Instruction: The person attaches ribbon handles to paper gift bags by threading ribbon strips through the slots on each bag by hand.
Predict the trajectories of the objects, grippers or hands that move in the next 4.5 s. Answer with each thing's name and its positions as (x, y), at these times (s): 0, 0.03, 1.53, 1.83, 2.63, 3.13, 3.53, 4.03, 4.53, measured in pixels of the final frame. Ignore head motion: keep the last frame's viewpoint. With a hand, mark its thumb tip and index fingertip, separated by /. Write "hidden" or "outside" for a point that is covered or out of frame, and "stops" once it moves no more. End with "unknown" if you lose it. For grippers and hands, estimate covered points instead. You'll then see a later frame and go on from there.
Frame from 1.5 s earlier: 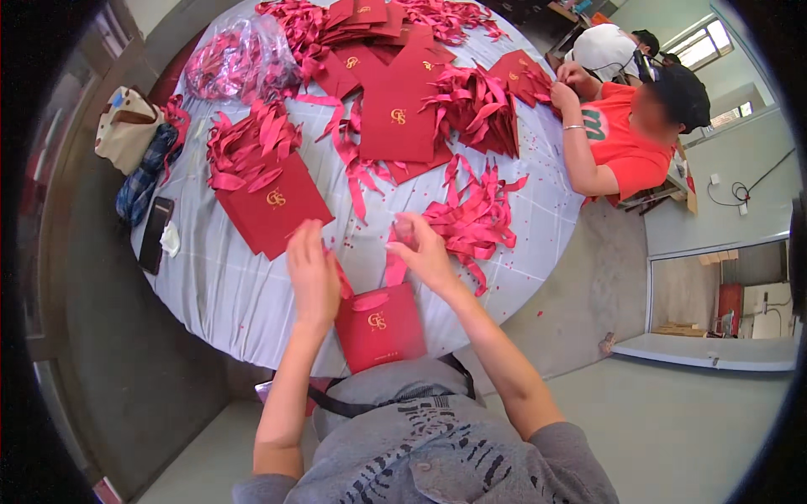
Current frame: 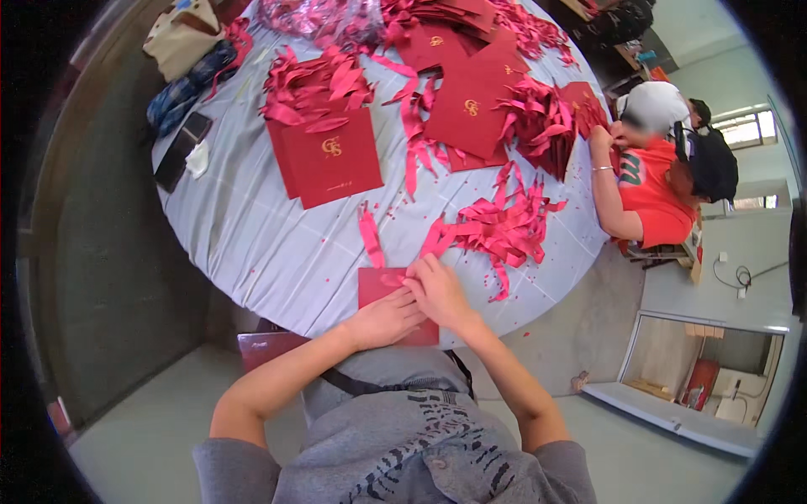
red paper gift bag with gold logo: (396, 306) (395, 307) (398, 307) (393, 307) (331, 181) stops
pink ribbon strip: (395, 278) (391, 279) (400, 275) (393, 276) (322, 147) hidden hidden hidden hidden
left hand: (415, 330)/(423, 315) (415, 330)/(423, 315) (398, 308)/(404, 291) (376, 275)/(357, 254) (337, 263)/(331, 249) (191, 483)/outside (263, 489)/outside outside outside
right hand: (408, 279)/(411, 274) (406, 278)/(410, 272) (440, 246)/(449, 245) (422, 262)/(425, 262) (388, 244)/(388, 236) (396, 318)/(395, 314) (431, 321)/(428, 317) (524, 274)/(521, 269) (513, 270)/(518, 267)

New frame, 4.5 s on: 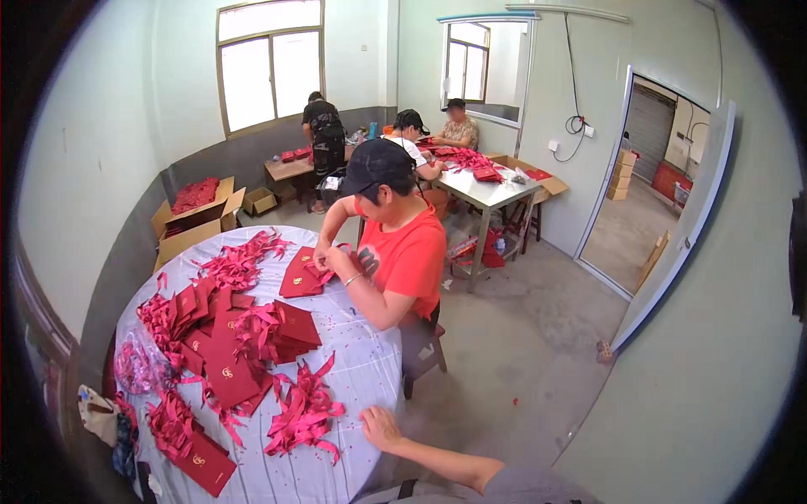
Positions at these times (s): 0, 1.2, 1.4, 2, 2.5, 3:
right hand: (365, 422)/(363, 418) (364, 423)/(363, 419) (364, 424)/(364, 419) (365, 425)/(363, 421) (389, 400)/(386, 396) (382, 405)/(384, 399)

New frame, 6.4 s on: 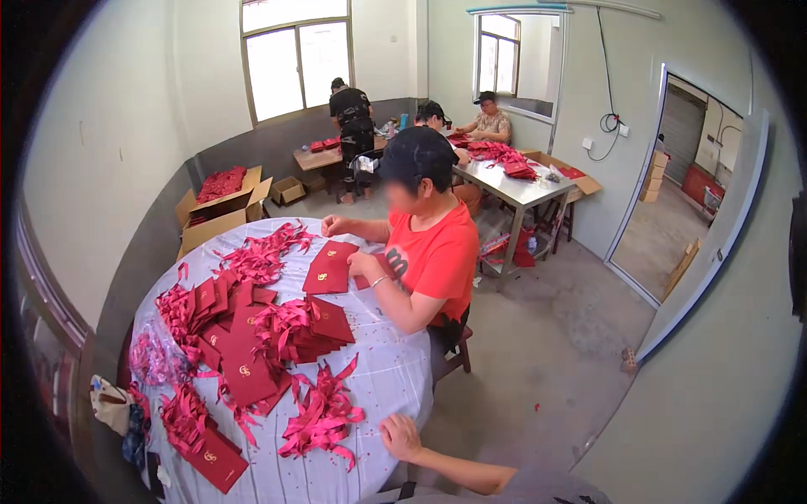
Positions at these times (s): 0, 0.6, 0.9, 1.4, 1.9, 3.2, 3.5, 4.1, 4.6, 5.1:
red paper gift bag with gold logo: (248, 373) (248, 373) (248, 373) (248, 373) (248, 373) (284, 481) (285, 483) (281, 480) (277, 483) (260, 490)
left hand: outside outside outside outside outside outside outside outside/(210, 499) (261, 484)/(256, 473) outside/(264, 499)
right hand: (384, 430)/(384, 428) (393, 426)/(392, 424) (395, 425)/(395, 423) (410, 423)/(411, 419) (380, 410)/(381, 406) (316, 484)/(319, 479) (318, 488)/(321, 484) (320, 487)/(321, 483) (320, 491)/(320, 479) (287, 492)/(280, 485)

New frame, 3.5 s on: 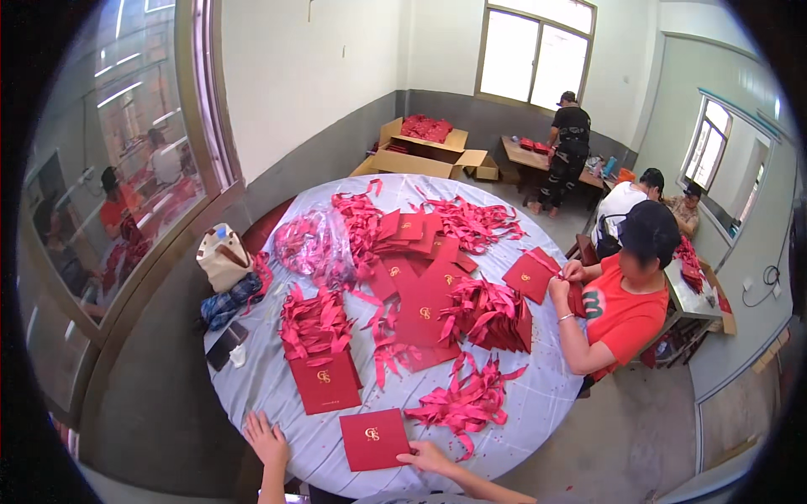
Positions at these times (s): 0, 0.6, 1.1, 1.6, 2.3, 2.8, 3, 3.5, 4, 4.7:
red paper gift bag with gold logo: (375, 440) (375, 437) (380, 443) (377, 450) (374, 451) (360, 449) (365, 446) (351, 454) (349, 454) (344, 455)
pink ribbon strip: hidden hidden hidden hidden hidden hidden hidden (418, 408) (408, 407) (392, 415)
left hand: (276, 429)/(260, 414) (282, 426)/(269, 408) (357, 433)/(360, 421) (352, 457)/(358, 452) (354, 460)/(365, 450) (336, 468)/(343, 460) (337, 453)/(342, 449) (322, 458)/(322, 457) (322, 456)/(320, 452) (318, 460)/(316, 451)
right hand: (396, 457)/(397, 453) (400, 457)/(401, 452) (400, 462)/(406, 450) (391, 458)/(391, 450) (392, 454)/(396, 448) (382, 449)/(384, 444) (419, 418)/(415, 417) (411, 412)/(417, 407) (428, 422)/(437, 421) (383, 417)/(388, 413)

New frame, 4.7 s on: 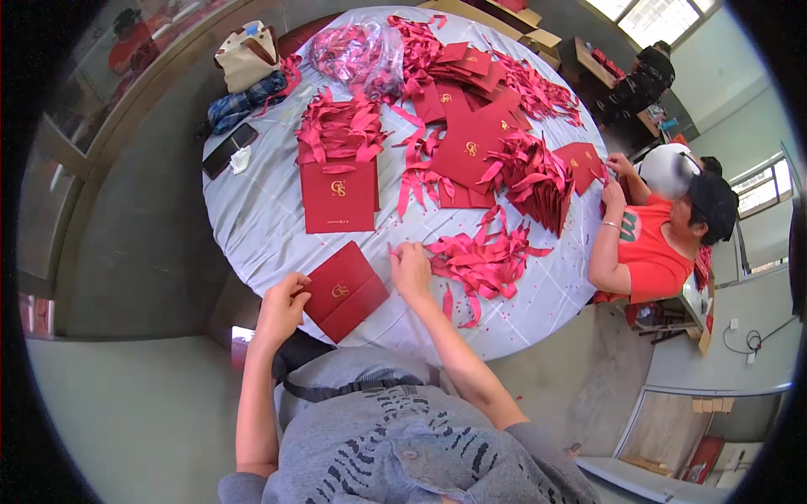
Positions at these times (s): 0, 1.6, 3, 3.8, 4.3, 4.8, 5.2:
red paper gift bag with gold logo: (342, 292) (409, 299) (398, 276) (402, 279) (399, 277) (398, 298) (400, 301)
pink ribbon strip: (401, 256) (395, 300) (423, 293) (428, 293) (414, 313) (400, 333) (397, 333)
left hand: (307, 295)/(308, 283) (370, 291)/(378, 288) (374, 298)/(378, 286) (368, 297)/(369, 285) (372, 303)/(377, 295) (376, 308)/(377, 298) (379, 312)/(381, 297)
right hand: (390, 255)/(397, 251) (393, 301)/(402, 301) (386, 295)/(392, 299) (387, 300)/(391, 296) (393, 300)/(397, 288) (395, 295)/(393, 294) (390, 292)/(392, 289)

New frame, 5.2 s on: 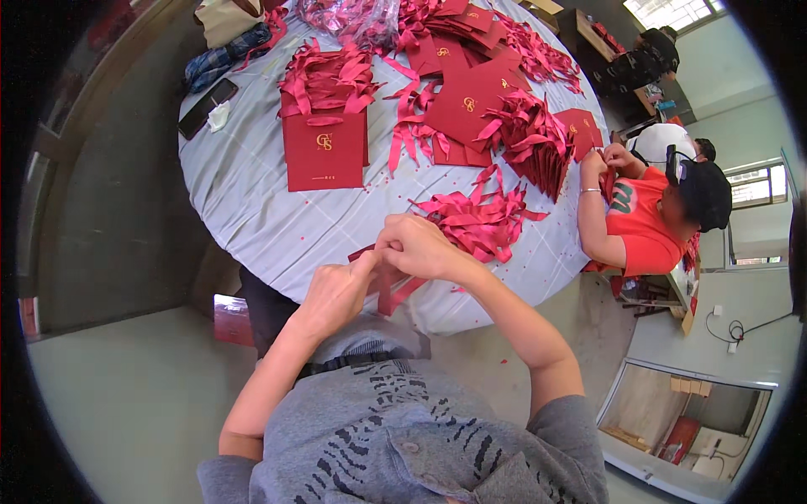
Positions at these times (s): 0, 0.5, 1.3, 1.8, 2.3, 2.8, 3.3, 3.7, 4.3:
red paper gift bag with gold logo: (391, 265) (393, 271) (376, 259) (372, 260) (380, 265) (351, 260) (346, 265) (351, 265) (373, 266)
pink ribbon strip: (388, 300) (409, 286) (381, 261) (364, 242) (363, 239) (354, 260) (370, 255) (391, 255) (387, 289)
left hand: (369, 277)/(370, 260) (379, 284)/(377, 274) (353, 260)/(349, 250) (367, 281)/(374, 274) (375, 273)/(372, 263) (324, 246)/(324, 238) (327, 232)/(321, 225) (346, 235)/(342, 226) (371, 244)/(376, 237)
right hand: (381, 255)/(382, 251) (362, 219)/(368, 216) (369, 190)/(370, 189) (373, 250)/(385, 249) (371, 227)/(373, 221) (382, 275)/(388, 270) (412, 268)/(413, 261) (416, 259)/(414, 250) (412, 260)/(407, 243)

